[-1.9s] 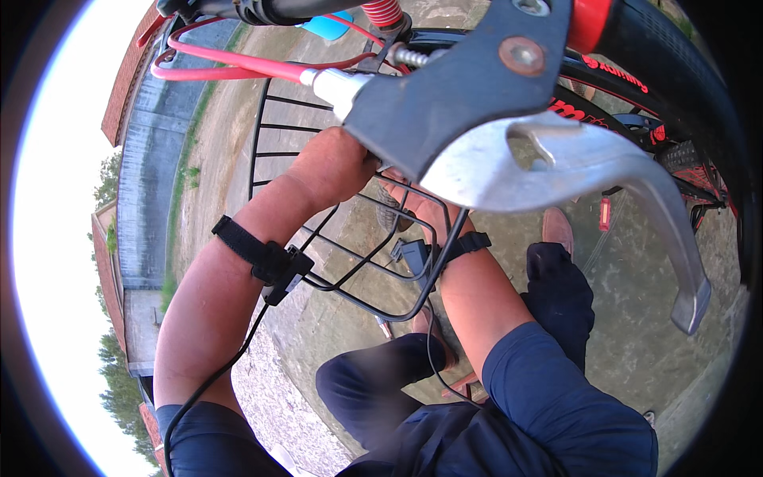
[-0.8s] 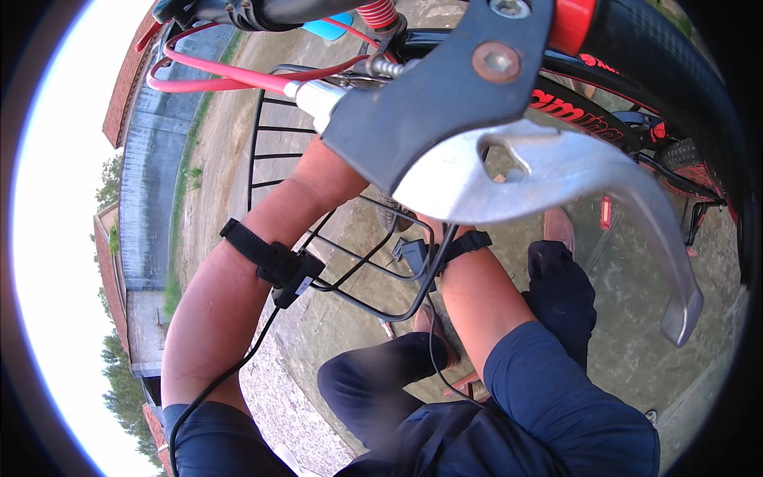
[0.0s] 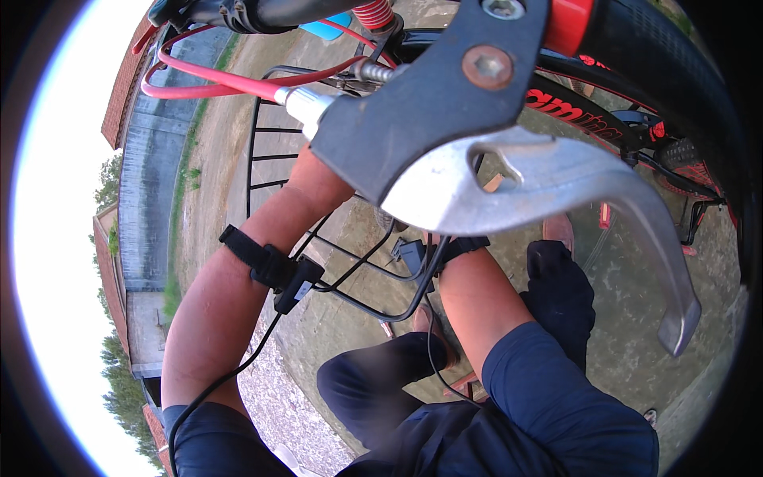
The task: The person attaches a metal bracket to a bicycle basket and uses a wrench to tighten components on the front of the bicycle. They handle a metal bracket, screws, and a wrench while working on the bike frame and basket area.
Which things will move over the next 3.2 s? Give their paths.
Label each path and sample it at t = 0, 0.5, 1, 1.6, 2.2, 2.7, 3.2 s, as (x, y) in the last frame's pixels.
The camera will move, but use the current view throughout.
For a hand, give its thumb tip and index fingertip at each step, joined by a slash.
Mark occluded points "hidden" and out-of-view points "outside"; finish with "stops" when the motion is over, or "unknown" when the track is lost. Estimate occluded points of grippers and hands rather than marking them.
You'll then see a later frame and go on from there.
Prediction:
left hand: (356, 154)/(370, 138) (365, 158)/(371, 140) (375, 167)/(364, 144) (355, 169)/(365, 150) unknown
right hand: (400, 135)/(382, 134) (381, 143)/(369, 144) (384, 130)/(372, 131) (391, 138)/(376, 137) (392, 141)/(376, 141) (393, 143)/(377, 142) (397, 154)/(379, 152)

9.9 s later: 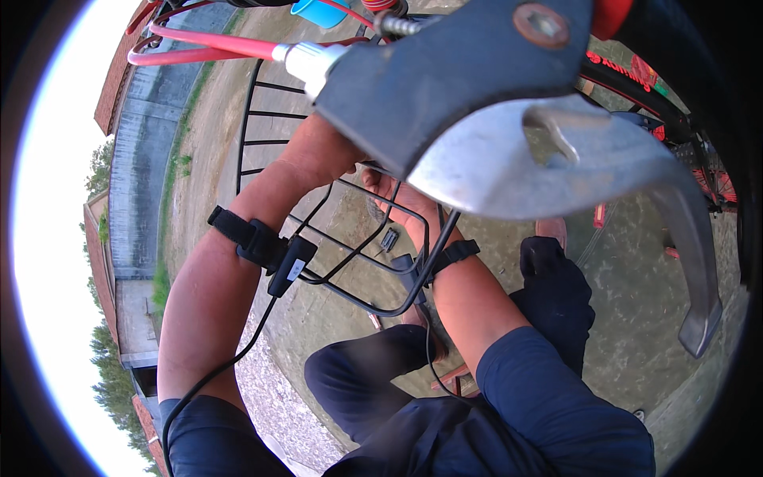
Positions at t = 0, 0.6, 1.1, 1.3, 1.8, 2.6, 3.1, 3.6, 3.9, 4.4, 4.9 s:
left hand: (376, 147)/(375, 122) (361, 141)/(373, 116) (362, 148)/(366, 131) (373, 147)/(372, 132) (376, 159)/(366, 138) (372, 154)/(367, 132) (371, 157)/(354, 135) unknown

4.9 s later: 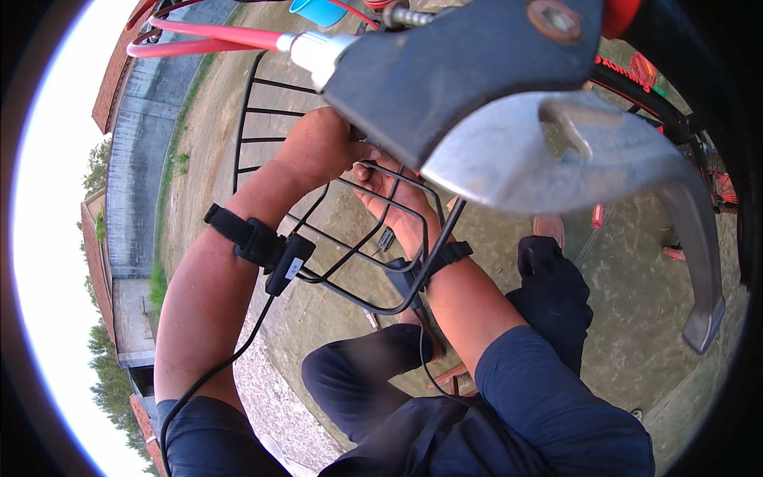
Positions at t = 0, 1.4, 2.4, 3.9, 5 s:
left hand: (369, 157)/(360, 135) (282, 290)/(278, 292) (306, 328)/(307, 332) (345, 334)/(353, 335) (357, 341)/(362, 341)
right hand: (371, 148)/(371, 148) (395, 144)/(374, 134) (400, 140)/(383, 128) (423, 263)/(427, 258) (452, 227)/(456, 222)

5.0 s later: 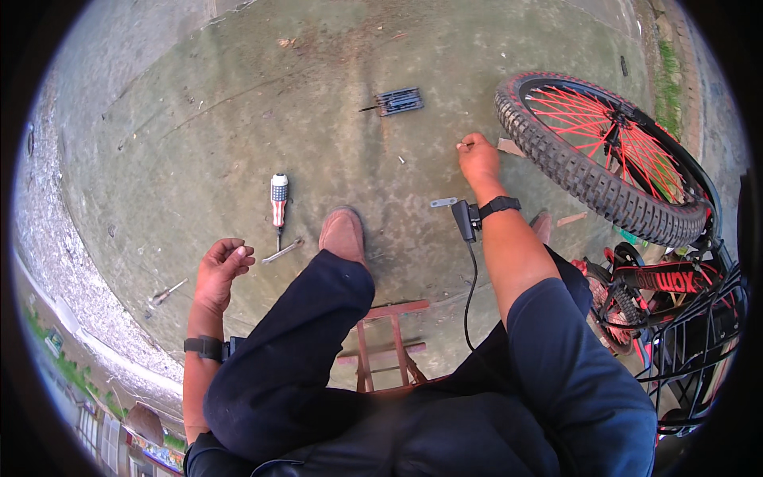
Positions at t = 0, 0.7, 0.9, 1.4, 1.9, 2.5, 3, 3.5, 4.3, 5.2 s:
silver metal bracket: hidden hidden hidden (710, 292) (710, 292) (710, 292) (710, 292) (710, 292) (710, 292) (708, 268)
small silver screw: hidden hidden hidden (514, 362) (538, 348) (536, 358) (537, 369) hidden hidden hidden
small metal nut: (460, 145) (488, 194) hidden hidden hidden hidden hidden hidden hidden hidden
left hand: (240, 248)/(242, 243) (163, 246)/(169, 225) (240, 416)/(221, 372) (514, 372)/(514, 366) (540, 360)/(552, 352) (537, 362)/(539, 357) (542, 374)/(547, 375) (628, 466)/(635, 459) unknown
right hand: (458, 145)/(464, 144) (482, 181)/(482, 180) (506, 254)/(505, 249) (528, 348)/(523, 343) (549, 330)/(543, 330) (550, 348)/(544, 347) (551, 350)/(545, 347) (630, 257)/(628, 251) (689, 237)/(693, 221) (692, 212)/(693, 190)

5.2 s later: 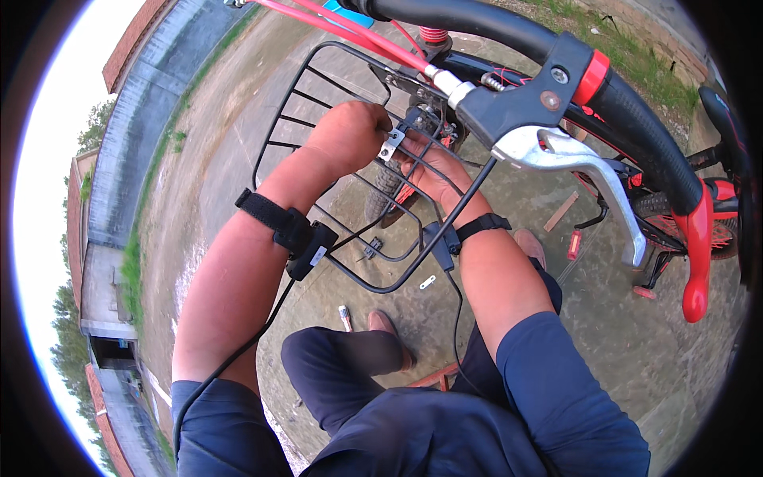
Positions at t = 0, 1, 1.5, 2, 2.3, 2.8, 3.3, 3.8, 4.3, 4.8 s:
left hand: (378, 134)/(382, 129) (388, 136)/(381, 128) (389, 136)/(382, 132) (384, 135)/(384, 130) (387, 141)/(385, 125) (379, 140)/(378, 134) (393, 144)/(385, 130) (386, 137)/(387, 132) (387, 146)/(385, 130) (380, 136)/(382, 132)
right hand: (410, 136)/(402, 131) (401, 140)/(399, 140) (402, 138)/(396, 136) (405, 142)/(395, 130) (393, 143)/(387, 131) (390, 146)/(386, 137) (389, 128)/(380, 123) (404, 133)/(392, 127) (420, 144)/(403, 135) (416, 138)/(401, 134)

